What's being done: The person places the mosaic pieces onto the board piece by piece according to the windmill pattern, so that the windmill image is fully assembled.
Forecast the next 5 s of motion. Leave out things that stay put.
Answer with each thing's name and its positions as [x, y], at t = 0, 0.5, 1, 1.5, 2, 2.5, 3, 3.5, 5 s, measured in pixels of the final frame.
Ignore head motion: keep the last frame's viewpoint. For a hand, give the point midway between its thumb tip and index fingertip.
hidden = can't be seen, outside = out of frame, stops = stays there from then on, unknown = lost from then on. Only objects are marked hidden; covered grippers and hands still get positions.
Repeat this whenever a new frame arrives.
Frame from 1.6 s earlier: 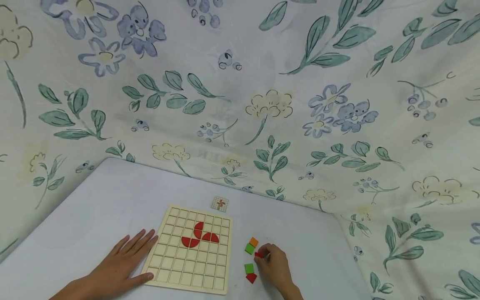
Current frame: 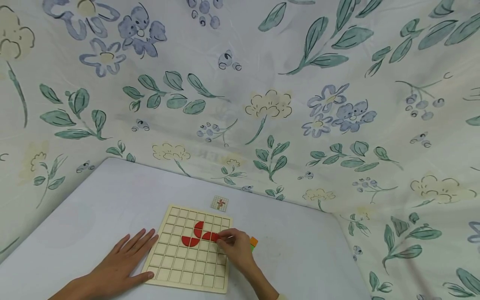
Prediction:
red quarter-circle tile: [222, 237] [206, 243] stops
red quarter-circle tile: [252, 276] [252, 276] [252, 276] [252, 276] [252, 276] [253, 276] [254, 276] [257, 279] [208, 251]
right hand: [212, 239] [202, 243] [201, 246] [214, 252] [234, 260] [243, 271] [248, 277] [248, 281] [203, 252]

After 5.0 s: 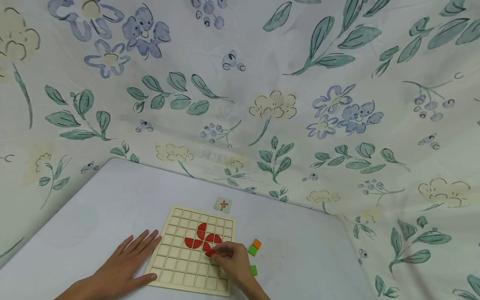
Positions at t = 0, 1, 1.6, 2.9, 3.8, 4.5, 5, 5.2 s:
green square tile: [253, 270] [253, 270] hidden [259, 272] [225, 262] [197, 256] stops
right hand: [206, 254] [201, 256] [214, 259] [247, 275] [216, 264] [188, 258] stops

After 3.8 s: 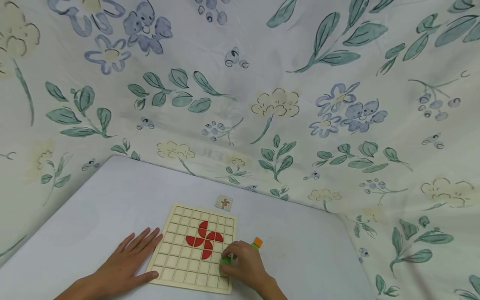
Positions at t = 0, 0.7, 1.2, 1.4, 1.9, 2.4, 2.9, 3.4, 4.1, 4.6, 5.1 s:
green square tile: [227, 260] [198, 254] stops
right hand: [217, 262] [189, 256] [186, 257] [187, 256] [189, 253] [203, 251] [220, 252] [247, 247] [254, 246] [254, 249] [248, 249]

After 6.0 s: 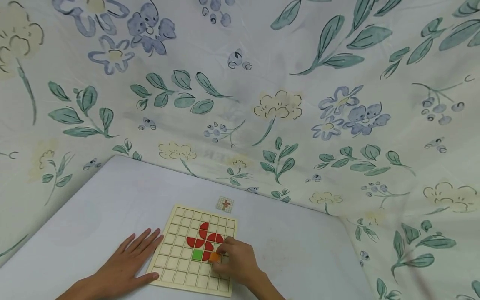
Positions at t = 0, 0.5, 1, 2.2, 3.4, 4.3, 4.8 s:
orange square tile: [215, 257] [197, 266] stops
green square tile: [251, 251] [251, 251] [251, 251] [251, 251] [250, 252] [242, 253] [221, 259]
right hand: [210, 260] [195, 268] [190, 270] [224, 264] [244, 257] [238, 255] [217, 262]

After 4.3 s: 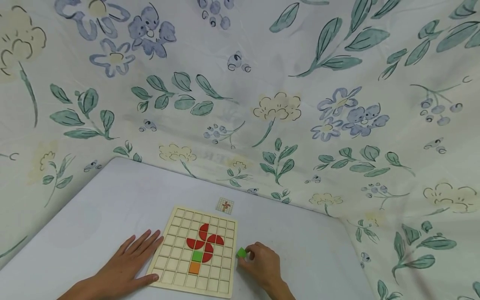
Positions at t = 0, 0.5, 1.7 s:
green square tile: [241, 253] [221, 260] [190, 280]
right hand: [238, 256] [217, 263] [185, 282]

